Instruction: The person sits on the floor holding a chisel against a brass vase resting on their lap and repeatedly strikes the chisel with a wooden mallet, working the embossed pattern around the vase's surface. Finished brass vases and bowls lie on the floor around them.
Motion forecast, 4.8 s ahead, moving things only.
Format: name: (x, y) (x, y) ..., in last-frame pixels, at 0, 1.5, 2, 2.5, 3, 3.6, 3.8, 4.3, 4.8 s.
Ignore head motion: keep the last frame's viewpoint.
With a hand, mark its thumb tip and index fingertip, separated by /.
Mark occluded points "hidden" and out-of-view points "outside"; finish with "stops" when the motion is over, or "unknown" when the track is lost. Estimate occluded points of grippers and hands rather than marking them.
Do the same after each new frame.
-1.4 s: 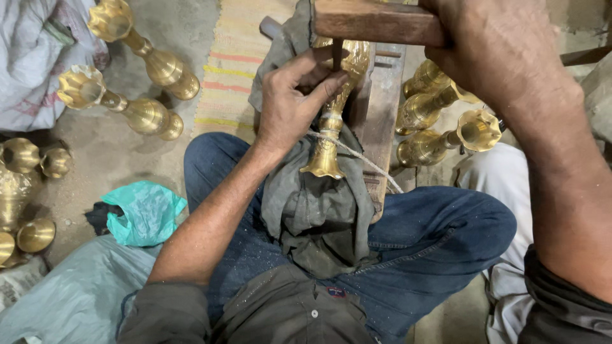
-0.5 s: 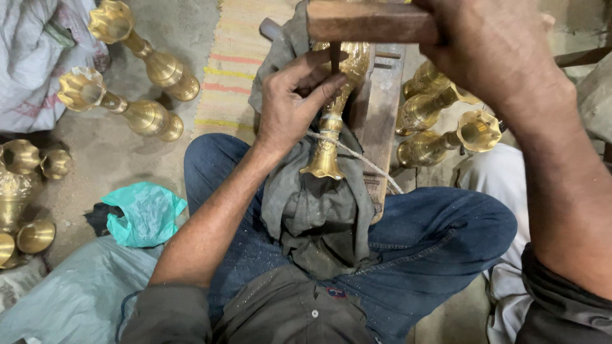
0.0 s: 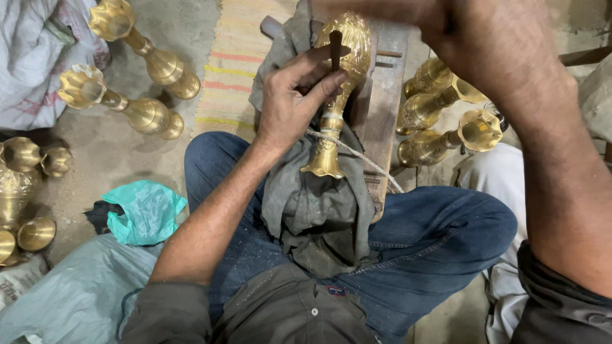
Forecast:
wooden mallet: (402, 10) (387, 30) (449, 25) (449, 35) (470, 48) (464, 50) (454, 48) (455, 48) (421, 42)
metal chisel: (336, 54) (342, 51) (396, 50) stops
embossed brass vase: (337, 96) (346, 76) (383, 98) stops
left hand: (340, 78)/(335, 52) (343, 72)/(337, 40) (388, 77)/(398, 40) (385, 76)/(387, 53) (389, 76)/(389, 49) (384, 76)/(386, 49) stops
right hand: (433, 29)/(441, 15) (350, 61)/outside (455, 63)/(478, 15) (451, 52)/(468, 35) (445, 72)/(464, 50) (447, 75)/(458, 65) (442, 74)/(457, 59) (431, 72)/(448, 48) (429, 75)/(444, 64)

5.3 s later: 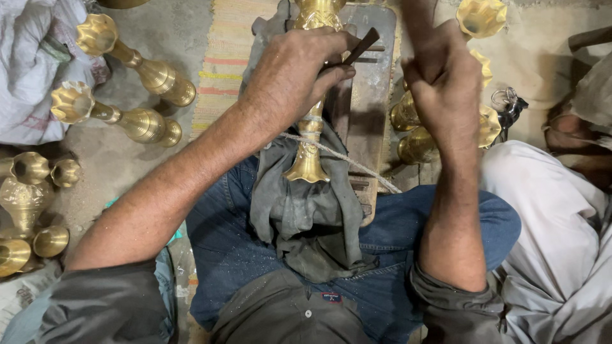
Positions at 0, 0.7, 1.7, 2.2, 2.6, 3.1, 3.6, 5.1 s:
wooden mallet: (423, 31) (423, 37) (430, 33) (422, 37) (427, 38) (393, 36) (398, 37) (419, 33)
left hand: (351, 76)/(348, 50) (349, 77)/(344, 52) (348, 81)/(340, 64) (346, 79)/(344, 56) (349, 80)/(343, 56) (347, 79)/(345, 54) (348, 82)/(343, 56) (343, 87)/(343, 61)
right hand: (407, 66)/(424, 46) (395, 70)/(413, 50) (400, 69)/(416, 50) (395, 66)/(413, 45) (391, 64)/(413, 41) (390, 68)/(409, 55) (393, 68)/(407, 46) (405, 62)/(420, 41)

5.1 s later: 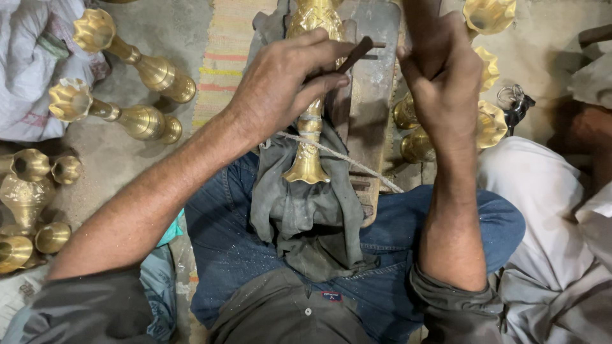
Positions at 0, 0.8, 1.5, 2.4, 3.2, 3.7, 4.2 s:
wooden mallet: (424, 31) (389, 33) (413, 36) (392, 37) (423, 39) (433, 37) (366, 14)
metal chisel: (354, 56) (351, 67) (353, 61) (351, 66) (352, 71) (348, 69) (202, 55)
left hand: (344, 87)/(344, 59) (339, 93)/(348, 61) (341, 89)/(348, 55) (340, 89)/(346, 55) (341, 94)/(348, 60) (334, 94)/(343, 60) (232, 73)/(223, 47)
right hand: (409, 60)/(424, 38) (390, 60)/(408, 38) (393, 53)/(411, 40) (391, 52)/(420, 27) (388, 55)/(403, 51) (402, 56)/(418, 47) (338, 48)/outside

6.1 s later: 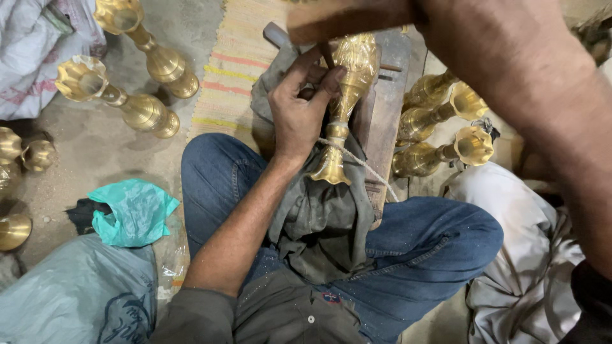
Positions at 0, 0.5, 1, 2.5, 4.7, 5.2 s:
wooden mallet: hidden (408, 15) (381, 19) (394, 29) hidden (416, 48)
metal chisel: (327, 54) (329, 55) (331, 57) (340, 66) (354, 73) (356, 75)
left hand: (345, 66)/(330, 34) (347, 69)/(332, 37) (346, 70)/(335, 39) (352, 79)/(342, 51) (360, 90)/(352, 64) (363, 90)/(353, 64)

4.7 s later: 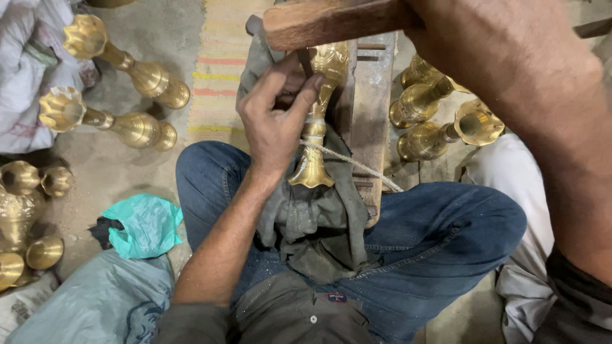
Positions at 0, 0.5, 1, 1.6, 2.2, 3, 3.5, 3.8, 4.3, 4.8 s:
wooden mallet: hidden (367, 24) (373, 25) (380, 26) (385, 37) (373, 5) outside outside (420, 13) outside
metal chisel: (306, 64) (308, 66) (308, 59) (315, 66) (319, 74) (251, 111) (282, 95) (310, 49) (318, 56) (316, 51)
embossed brass vase: (320, 96) (320, 96) (320, 96) (320, 96) (320, 96) (317, 84) (317, 74) (322, 91) stops
left hand: (317, 82)/(301, 55) (320, 82)/(303, 55) (323, 82)/(307, 56) (327, 87)/(312, 60) (328, 88)/(314, 63) (291, 116)/(275, 107) (310, 99)/(299, 74) (323, 68)/(311, 36) (326, 70)/(314, 49) (327, 71)/(313, 43)

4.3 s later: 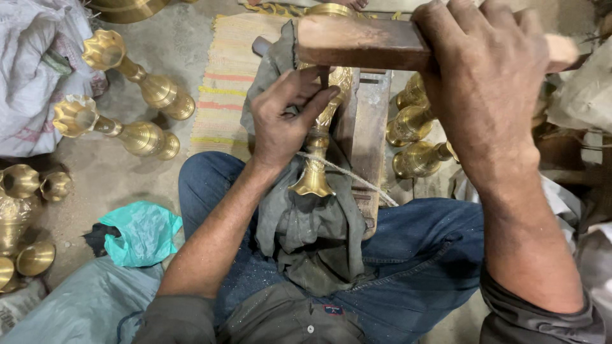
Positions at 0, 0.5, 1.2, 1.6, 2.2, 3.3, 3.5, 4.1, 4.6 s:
wooden mallet: (416, 46) (408, 32) (417, 59) (416, 62) (409, 61) (422, 49) (417, 47) (407, 57) (404, 58)
metal chisel: (324, 77) (323, 73) (325, 82) (325, 81) (324, 78) (349, 77) (350, 78) (338, 79) (342, 78)
left hand: (331, 91)/(321, 72) (332, 92)/(321, 66) (333, 94)/(325, 67) (332, 93)/(324, 68) (332, 92)/(325, 65) (348, 99)/(344, 73) (348, 100)/(345, 77) (341, 98)/(338, 71) (344, 99)/(340, 70)
right hand: (440, 50)/(439, 33) (431, 56)/(445, 31) (425, 59)/(443, 48) (428, 67)/(443, 51) (430, 63)/(441, 46) (438, 68)/(455, 45) (442, 73)/(456, 51) (423, 66)/(435, 43) (419, 66)/(437, 39)

